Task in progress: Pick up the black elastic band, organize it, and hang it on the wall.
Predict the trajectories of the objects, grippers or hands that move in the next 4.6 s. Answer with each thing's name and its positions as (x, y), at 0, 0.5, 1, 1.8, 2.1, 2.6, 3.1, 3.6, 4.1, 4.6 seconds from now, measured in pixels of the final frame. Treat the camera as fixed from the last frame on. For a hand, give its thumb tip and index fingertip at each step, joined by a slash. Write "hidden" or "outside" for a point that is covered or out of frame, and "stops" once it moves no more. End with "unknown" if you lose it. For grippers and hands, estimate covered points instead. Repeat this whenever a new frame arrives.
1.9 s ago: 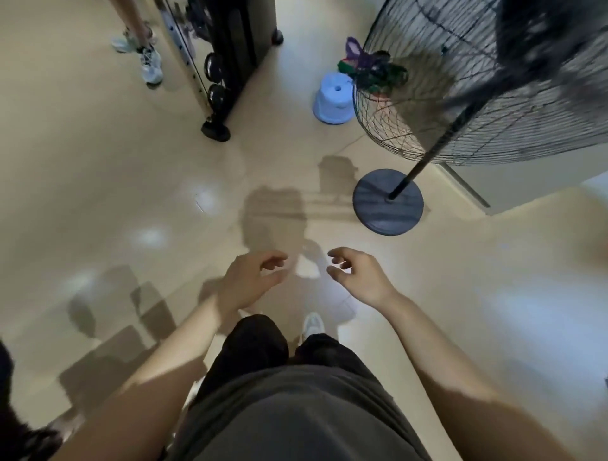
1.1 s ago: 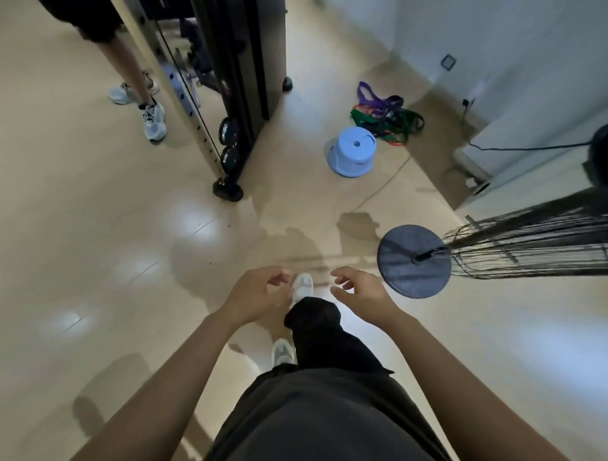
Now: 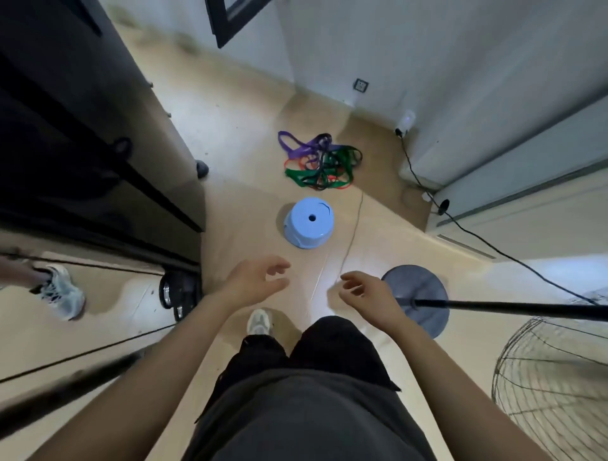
black elastic band: (326, 162) (326, 162) (326, 162) (326, 162) (326, 162) (325, 160) (330, 134) (336, 107) (337, 96) (339, 91)
left hand: (286, 282)/(288, 266) (325, 166)/(326, 161) (313, 86)/(315, 87) (339, 107)/(339, 108) (323, 133)/(322, 134) (315, 144)/(314, 142) (329, 107)/(330, 108) (336, 49)/(336, 53) (348, 54)/(347, 59) (337, 58)/(338, 65)
right hand: (342, 293)/(342, 280) (366, 191)/(366, 185) (367, 105)/(368, 104) (360, 118)/(360, 119) (340, 137)/(342, 137) (333, 151)/(332, 149) (345, 117)/(347, 114) (367, 84)/(371, 81) (344, 74)/(346, 71) (348, 66)/(348, 67)

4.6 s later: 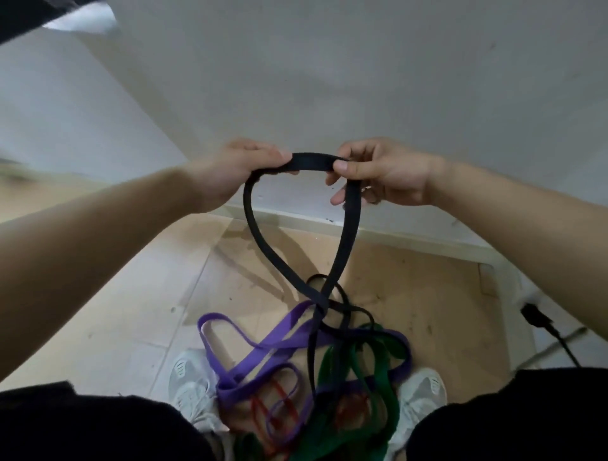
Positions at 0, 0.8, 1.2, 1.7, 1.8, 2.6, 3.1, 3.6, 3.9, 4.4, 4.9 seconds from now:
black elastic band: (318, 271) (352, 266) (360, 237) (391, 223) (404, 218) (363, 260) (370, 216) (398, 182) (399, 230) (353, 185) (358, 160)
left hand: (288, 153)/(296, 173) (363, 24)/(365, 35) (253, 44)/(260, 63) (254, 158)/(261, 139) (274, 172)/(281, 148) (363, 185)/(364, 176) (283, 107)/(291, 95) (331, 174)/(326, 159) (393, 143)/(382, 127) (324, 88)/(328, 77) (306, 174)/(309, 144)
right hand: (334, 168)/(335, 172) (321, 172)/(357, 166) (343, 205)/(356, 191) (392, 150)/(410, 139) (392, 138)/(409, 127) (358, 202)/(368, 186) (368, 213)/(383, 204) (410, 111)/(433, 95) (386, 158)/(399, 141) (362, 200)/(372, 186) (383, 167)/(400, 153)

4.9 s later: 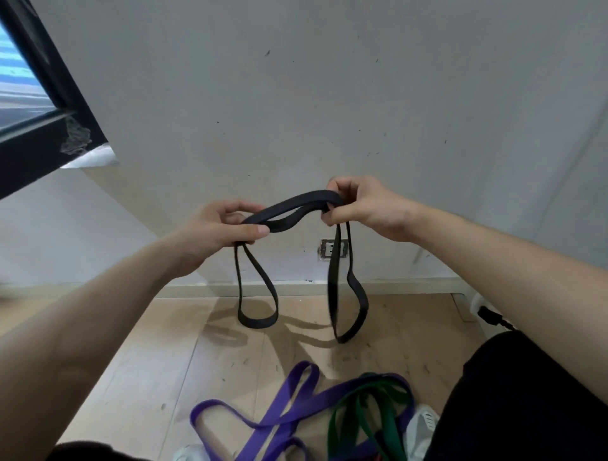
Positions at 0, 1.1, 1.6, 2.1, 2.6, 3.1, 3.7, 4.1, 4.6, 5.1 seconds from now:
black elastic band: (299, 219) (301, 249) (286, 240) (292, 248) (286, 262) (281, 231) (280, 273) (271, 249) (287, 279) (262, 261)
left hand: (269, 237)/(269, 216) (303, 224)/(300, 219) (242, 188)/(246, 186) (289, 242)/(286, 226) (258, 199)/(262, 194) (253, 245)/(254, 234) (275, 208)/(279, 200) (255, 229)/(259, 212) (287, 209)/(290, 210) (243, 180)/(247, 182)
right hand: (326, 222)/(333, 211) (313, 232)/(317, 220) (319, 252)/(323, 245) (313, 250)/(320, 236) (326, 274)/(332, 261) (326, 236)/(328, 229) (308, 259)/(315, 248) (319, 248)/(324, 238) (313, 246)/(310, 239) (345, 249)/(339, 249)

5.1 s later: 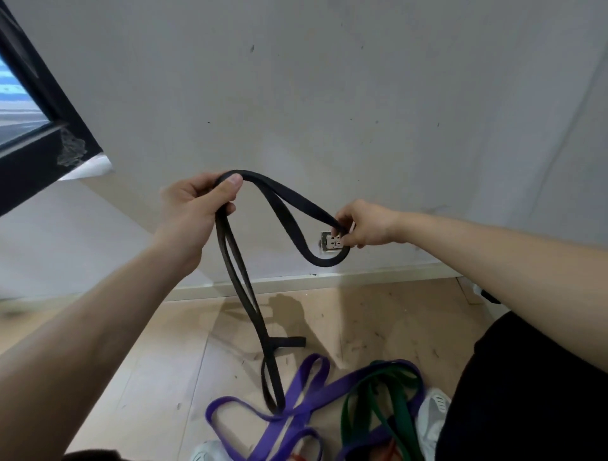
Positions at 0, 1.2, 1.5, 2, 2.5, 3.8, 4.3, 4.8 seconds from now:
black elastic band: (261, 257) (262, 283) (275, 287) (288, 263) (306, 198) (309, 222) (314, 250) (307, 243)
left hand: (236, 177)/(240, 179) (254, 208)/(258, 208) (269, 213)/(273, 211) (291, 255)/(288, 249) (266, 223)/(264, 218) (295, 249)/(293, 241) (294, 216)/(295, 197) (300, 184)/(294, 170)
right hand: (344, 240)/(338, 240) (318, 247)/(310, 227) (275, 234)/(270, 222) (306, 178)/(303, 181) (359, 157)/(357, 155) (323, 161)/(319, 160) (330, 231)/(328, 228) (320, 191)/(313, 176)

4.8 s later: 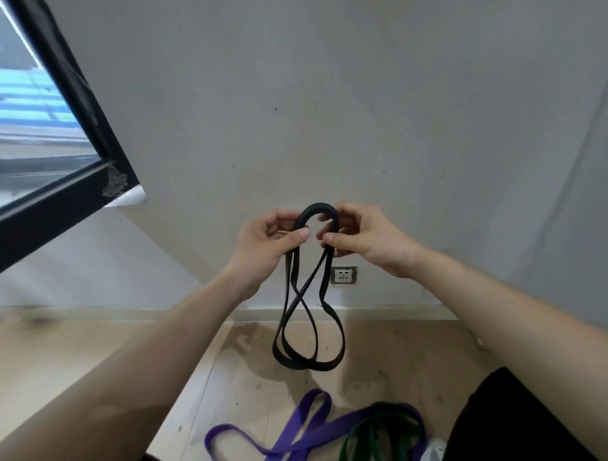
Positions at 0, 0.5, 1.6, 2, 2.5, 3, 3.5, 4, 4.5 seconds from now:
black elastic band: (311, 285) (329, 290) (312, 275) (300, 296) (300, 293) (318, 285) (321, 254) (298, 295) (315, 268)
left hand: (307, 232)/(303, 218) (323, 249)/(317, 234) (312, 266)/(313, 257) (316, 275)/(319, 264) (297, 288)/(299, 279) (321, 289)/(317, 279) (321, 260)/(318, 251) (314, 269)/(315, 257) (312, 282)/(305, 270)
right hand: (325, 238)/(320, 224) (327, 227)/(313, 210) (382, 250)/(378, 239) (316, 289)/(307, 262) (314, 277)/(326, 273) (313, 253)/(316, 258) (354, 218)/(351, 225) (315, 280)/(308, 262) (333, 237)/(331, 229)

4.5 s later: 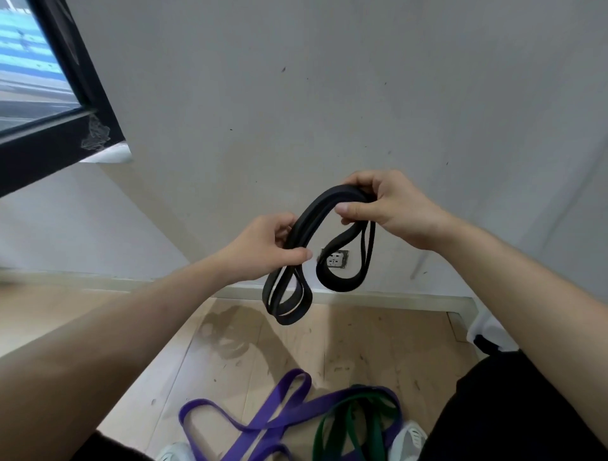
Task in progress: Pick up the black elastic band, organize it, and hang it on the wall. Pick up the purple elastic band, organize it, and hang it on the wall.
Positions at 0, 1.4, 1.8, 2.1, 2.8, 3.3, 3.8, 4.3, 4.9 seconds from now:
black elastic band: (313, 242) outside outside outside outside outside hidden hidden hidden
purple elastic band: (278, 414) (278, 414) (278, 414) (278, 414) (278, 414) (278, 414) (278, 414) (273, 429) (298, 399)
left hand: (311, 256)/(303, 244) outside outside outside outside (265, 238)/(265, 235) (275, 438)/(271, 425) outside (283, 298)/(282, 290)
right hand: (337, 209)/(335, 202) outside outside outside outside (325, 237)/(324, 237) (331, 420)/(328, 405) outside (294, 317)/(290, 301)

